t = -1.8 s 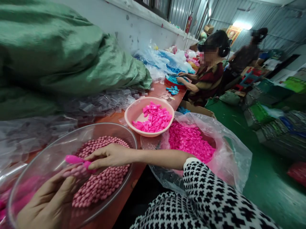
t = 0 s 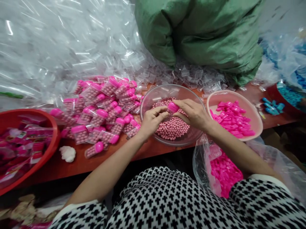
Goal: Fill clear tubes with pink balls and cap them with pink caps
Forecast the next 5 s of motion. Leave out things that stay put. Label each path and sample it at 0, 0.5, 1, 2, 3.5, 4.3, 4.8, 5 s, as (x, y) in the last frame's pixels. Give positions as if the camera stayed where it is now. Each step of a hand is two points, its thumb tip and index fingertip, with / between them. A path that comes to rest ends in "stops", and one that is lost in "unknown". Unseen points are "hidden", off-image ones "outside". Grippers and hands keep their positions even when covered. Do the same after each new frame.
clear tube of pink balls: (167, 113) (165, 111) (147, 102) hidden hidden hidden hidden hidden
pink cap: (173, 107) (169, 106) (149, 93) hidden hidden hidden hidden hidden
clear tube of pink balls: hidden hidden hidden (162, 104) (171, 110) (167, 112) (168, 109) (172, 106)
pink cap: hidden hidden hidden hidden hidden (176, 110) (177, 117) (176, 121)
left hand: (171, 113)/(171, 110) (170, 113)/(168, 111) (151, 100)/(149, 95) (161, 107)/(161, 99) (175, 111)/(171, 108) (171, 109)/(167, 108) (172, 109)/(169, 107) (176, 106)/(173, 103)
right hand: (173, 114)/(171, 101) (166, 117)/(169, 101) (163, 111)/(169, 86) (161, 112)/(165, 107) unknown

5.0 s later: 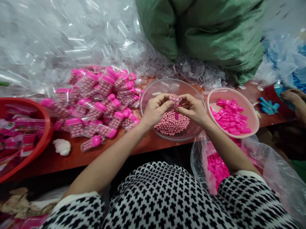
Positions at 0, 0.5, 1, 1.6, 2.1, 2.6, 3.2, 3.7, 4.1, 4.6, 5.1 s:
clear tube of pink balls: (174, 101) (172, 105) (169, 112) (169, 107) (171, 112) (124, 86) (110, 88) (115, 92) hidden hidden hidden
pink cap: (176, 116) hidden hidden (186, 102) (175, 107) (128, 78) (114, 84) (120, 88) hidden hidden hidden
small pink tube stopper: hidden (177, 101) (173, 110) (174, 103) hidden hidden hidden hidden hidden hidden hidden
clear plastic tube: hidden hidden hidden hidden hidden hidden hidden hidden (178, 77) (167, 92) (171, 93)
clear plastic tube: hidden hidden hidden hidden hidden hidden hidden (166, 70) (179, 68) (184, 93) (181, 103)
left hand: (179, 100)/(175, 98) (174, 105)/(175, 101) (172, 112)/(175, 110) (174, 106)/(173, 102) (171, 109)/(174, 106) (123, 80)/(123, 76) (111, 86)/(112, 78) (115, 94)/(116, 84) (149, 88)/(152, 72) (179, 95)/(169, 92) (186, 96)/(173, 88)
right hand: (174, 109)/(176, 100) (179, 103)/(176, 98) (175, 112)/(170, 109) (188, 102)/(182, 97) (174, 102)/(171, 106) (164, 73)/(164, 73) (167, 84)/(163, 71) (168, 75)/(165, 70) (177, 84)/(173, 78) (183, 102)/(180, 89) (185, 100)/(178, 103)

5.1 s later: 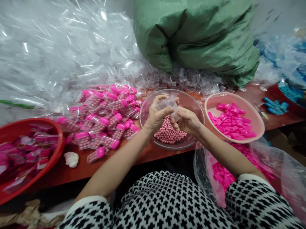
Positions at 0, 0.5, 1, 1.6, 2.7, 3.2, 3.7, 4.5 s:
clear plastic tube: (164, 105) (141, 99) (155, 106) (159, 110) hidden hidden hidden (167, 106)
clear plastic tube: (175, 113) (174, 111) (168, 108) (171, 110) (181, 111) hidden hidden (173, 104)
left hand: (176, 107)/(166, 99) (155, 101)/(143, 86) (167, 109)/(157, 98) (169, 115)/(162, 98) unknown
right hand: (176, 110)/(173, 113) (174, 114)/(174, 114) (168, 117)/(163, 107) (167, 121)/(160, 105) (181, 116)/(176, 107) (181, 127)/(171, 119) (165, 128)/(160, 111) (162, 118)/(167, 97)

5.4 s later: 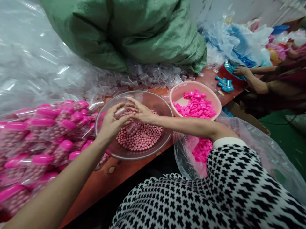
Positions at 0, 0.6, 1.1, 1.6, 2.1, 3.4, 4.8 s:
clear plastic tube: (122, 113) (130, 117) (133, 122) (134, 122) (127, 123) (127, 124) hidden
small pink tube stopper: hidden hidden hidden (146, 101) hidden (128, 121) (129, 127)
left hand: (133, 117)/(128, 104) (138, 118)/(133, 115) (141, 125)/(137, 117) (140, 126)/(141, 119) (129, 125)/(133, 116) (129, 126)/(133, 119) (128, 131)/(133, 131)
right hand: (127, 116)/(124, 97) (170, 97)/(168, 99) (177, 97)/(180, 97) (144, 105)/(144, 102) (142, 120)/(138, 117) (129, 125)/(124, 121) (129, 129)/(127, 130)

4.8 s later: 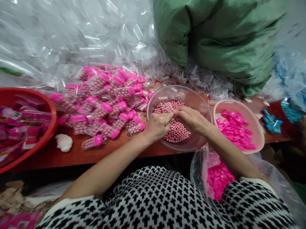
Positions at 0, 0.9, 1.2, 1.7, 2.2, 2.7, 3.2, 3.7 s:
clear plastic tube: hidden hidden hidden hidden (175, 114) (173, 110) (171, 110) (169, 110)
pink cap: hidden hidden hidden hidden (188, 108) (178, 105) (174, 104) (173, 105)
small pink tube stopper: (176, 116) (177, 113) (177, 114) (173, 115) (180, 111) hidden hidden hidden
left hand: (173, 119)/(175, 121) (175, 115)/(179, 115) (176, 116)/(180, 116) (172, 116)/(176, 117) (177, 113)/(179, 108) (173, 108)/(177, 104) (170, 107)/(175, 103) (168, 106)/(173, 101)
right hand: (177, 118)/(174, 118) (177, 117)/(174, 114) (177, 118)/(175, 114) (174, 117)/(169, 112) (190, 110)/(185, 108) (177, 100)/(176, 105) (174, 99)/(170, 104) (173, 97)/(168, 103)

